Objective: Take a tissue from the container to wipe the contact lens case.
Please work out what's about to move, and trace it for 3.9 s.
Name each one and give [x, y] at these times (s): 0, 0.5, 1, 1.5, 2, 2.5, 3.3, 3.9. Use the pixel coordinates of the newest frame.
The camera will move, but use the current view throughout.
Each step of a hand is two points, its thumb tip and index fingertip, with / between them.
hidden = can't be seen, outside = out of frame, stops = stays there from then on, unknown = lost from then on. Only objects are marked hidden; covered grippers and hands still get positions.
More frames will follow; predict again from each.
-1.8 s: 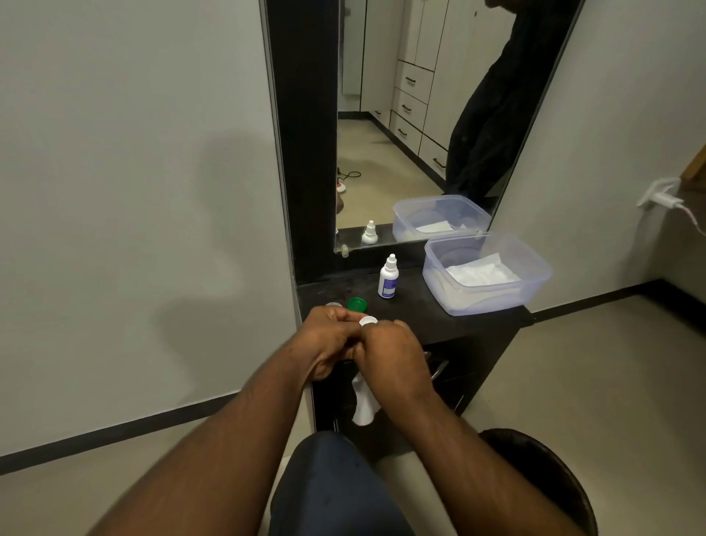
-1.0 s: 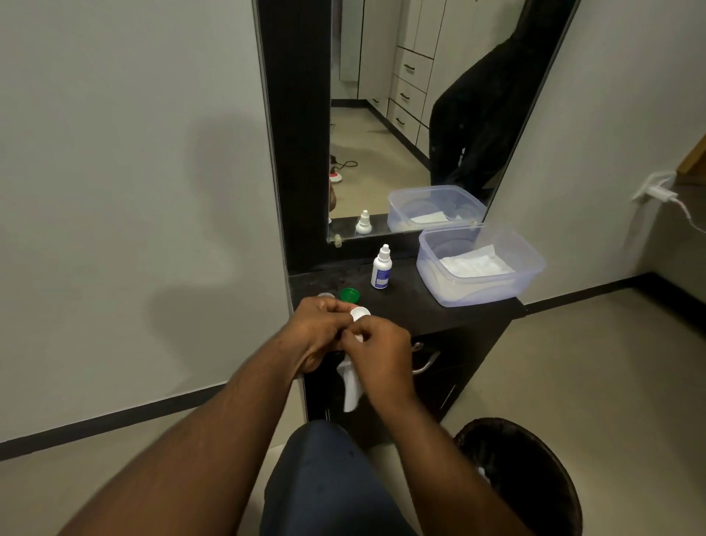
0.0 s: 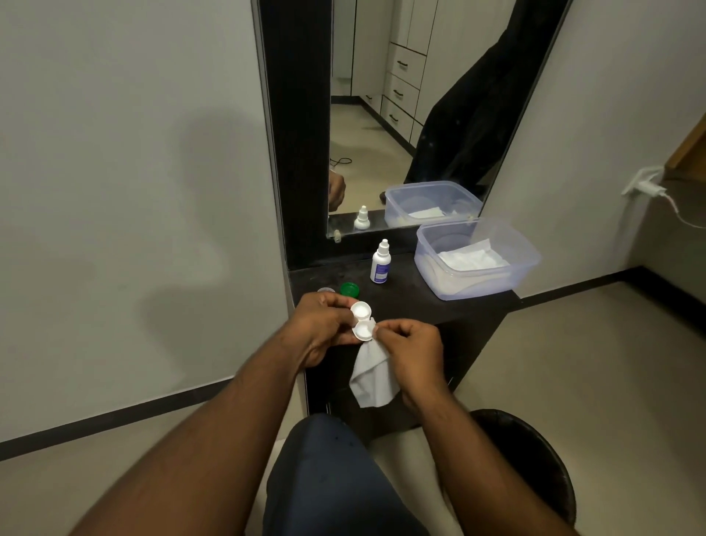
white contact lens case: [363, 320] [362, 321] [362, 320] [369, 324] [368, 332] stops
white tissue: [373, 374] [368, 369] [345, 372] [404, 320] [408, 330] [413, 328] [405, 340] [399, 344]
left hand: [357, 323]/[361, 309] [357, 322]/[362, 310] [354, 325]/[349, 289] [363, 325]/[365, 314] [361, 333]/[345, 284] [362, 331]/[351, 296] stops
right hand: [376, 330]/[371, 330] [377, 331]/[371, 336] [353, 342]/[352, 339] [400, 298]/[392, 289] [368, 317]/[359, 320] [375, 320]/[367, 320] [373, 323]/[362, 321] [373, 320]/[382, 318]

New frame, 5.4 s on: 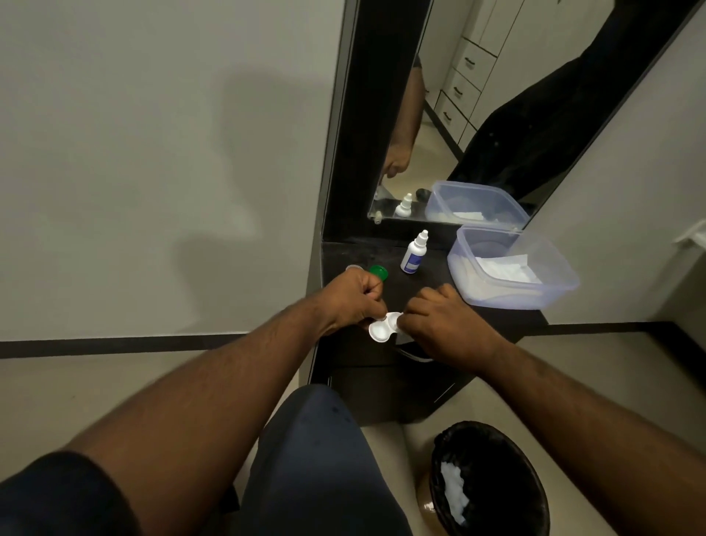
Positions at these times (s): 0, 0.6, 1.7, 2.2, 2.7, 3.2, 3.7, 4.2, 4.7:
white contact lens case: [386, 326] [388, 323] [387, 316] [388, 303] [381, 289] [397, 303] [391, 306] [384, 307] [383, 301]
white tissue: [404, 337] [408, 352] [402, 330] [406, 337] [369, 345] [408, 334] [409, 329] [388, 352] [387, 347]
left hand: [377, 316]/[373, 304] [375, 317]/[371, 308] [380, 312]/[383, 291] [383, 302]/[391, 271] [379, 295]/[386, 279] [391, 300]/[393, 291] [384, 309]/[385, 302] [378, 315]/[379, 305] [378, 309]/[376, 301]
right hand: [414, 347]/[405, 331] [396, 313]/[394, 319] [407, 292]/[399, 289] [433, 312]/[430, 304] [394, 315]/[390, 296] [413, 309]/[409, 286] [429, 305]/[429, 296] [399, 322]/[396, 314] [401, 319]/[397, 314]

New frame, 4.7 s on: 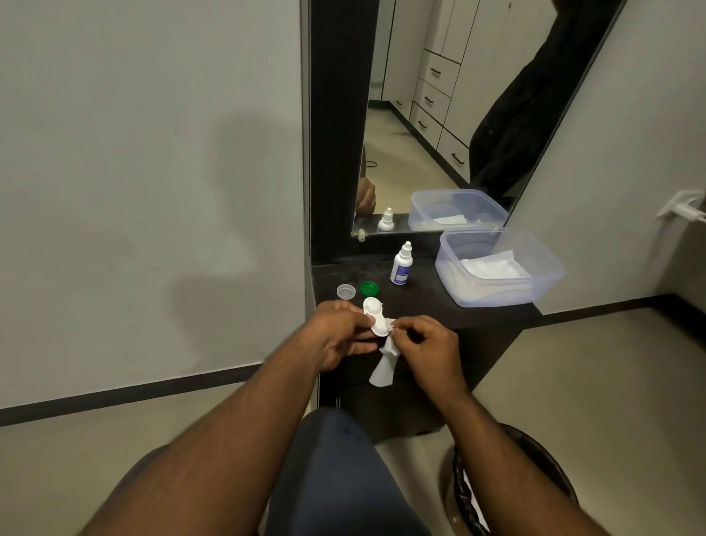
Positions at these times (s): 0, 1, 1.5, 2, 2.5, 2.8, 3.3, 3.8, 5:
white tissue: [386, 360] [373, 367] [371, 370] [378, 374] [389, 363] [391, 366] [388, 365] stops
right hand: [396, 331]/[392, 326] [384, 336]/[379, 334] [378, 333]/[376, 335] [380, 337]/[378, 338] [390, 332]/[383, 324] [385, 334]/[383, 333] [388, 332]/[386, 329] stops

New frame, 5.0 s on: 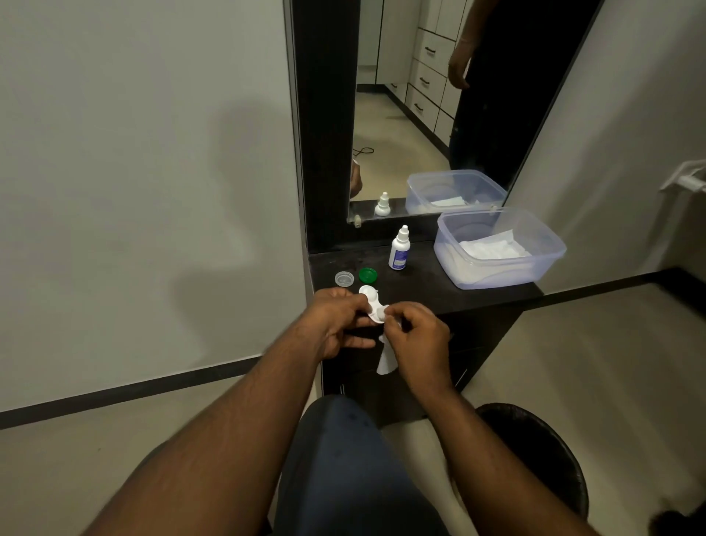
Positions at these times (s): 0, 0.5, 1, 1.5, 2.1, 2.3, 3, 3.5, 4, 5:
white tissue: [387, 355] [395, 351] [401, 355] [400, 352] [396, 353] [399, 354] [392, 349] [387, 346] [393, 345] [431, 312]
right hand: [390, 317]/[385, 312] [395, 312]/[383, 309] [385, 314]/[375, 314] [385, 308]/[372, 310] [387, 312]/[376, 313] [384, 316]/[373, 316] [385, 316]/[379, 314] [392, 319]/[385, 310] [400, 311]/[382, 303] [434, 269]/[424, 260]

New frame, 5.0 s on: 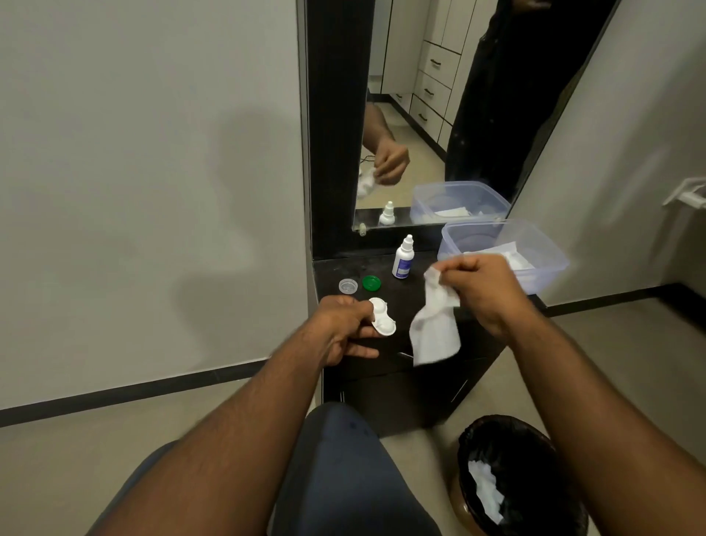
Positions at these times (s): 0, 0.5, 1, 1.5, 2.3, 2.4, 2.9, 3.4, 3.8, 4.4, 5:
white tissue: [435, 322] [385, 301] [392, 300] [386, 308] [393, 299] [393, 300] [396, 298] [386, 304] [389, 301] [388, 309] [383, 316]
right hand: [438, 279]/[429, 270] [387, 311]/[382, 303] [391, 322]/[387, 315] [386, 322]/[379, 315] [395, 329]/[390, 321] [398, 322]/[392, 315] [396, 316]/[394, 311] [386, 317]/[381, 311] [391, 316]/[385, 307] [376, 310]/[370, 307] [380, 306]/[375, 308]

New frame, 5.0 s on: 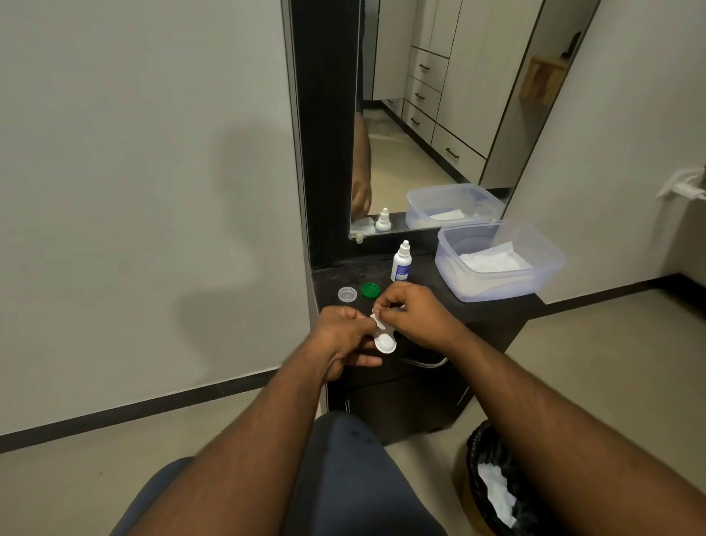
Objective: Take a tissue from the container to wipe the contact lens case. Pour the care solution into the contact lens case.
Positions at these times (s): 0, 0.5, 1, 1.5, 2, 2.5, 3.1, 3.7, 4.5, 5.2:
white contact lens case: [382, 334] [384, 337] [384, 334] [384, 332] [383, 327] [384, 326] [385, 334] [371, 303] [375, 314] [376, 318]
white tissue: [383, 323] [394, 315] [396, 317] [398, 316] [395, 314] [395, 314] [393, 314] [406, 316] [422, 307] [456, 309]
left hand: [380, 332]/[377, 328] [378, 332]/[376, 330] [378, 332]/[375, 329] [378, 330]/[374, 326] [377, 324]/[374, 320] [376, 325]/[374, 321] [379, 334]/[378, 329] [364, 306]/[365, 304] [369, 308]/[364, 303] [373, 323]/[380, 276]
right hand: [380, 313]/[375, 315] [396, 313]/[388, 315] [396, 312]/[388, 314] [400, 312]/[393, 314] [397, 322]/[391, 311] [397, 316]/[392, 313] [392, 311]/[380, 307] [414, 313]/[404, 308] [431, 290]/[425, 286] [472, 293]/[466, 288]

